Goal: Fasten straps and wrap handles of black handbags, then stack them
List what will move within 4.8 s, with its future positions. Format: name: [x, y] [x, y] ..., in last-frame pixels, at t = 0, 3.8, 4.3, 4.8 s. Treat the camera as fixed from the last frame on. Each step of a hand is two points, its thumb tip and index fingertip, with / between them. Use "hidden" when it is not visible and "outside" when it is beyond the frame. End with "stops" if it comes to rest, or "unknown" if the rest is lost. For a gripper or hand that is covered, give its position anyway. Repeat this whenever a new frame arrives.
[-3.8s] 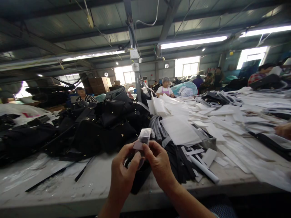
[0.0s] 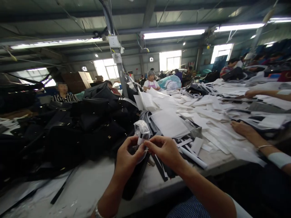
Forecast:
black handbag with wrapped handle: [135, 170] [184, 95] stops
black handbag with gold clasp: hidden [109, 111] [145, 180] [141, 184]
left hand: [143, 143]/[140, 140] [100, 113]/[100, 113] [132, 205]/[142, 192] [116, 177]/[110, 170]

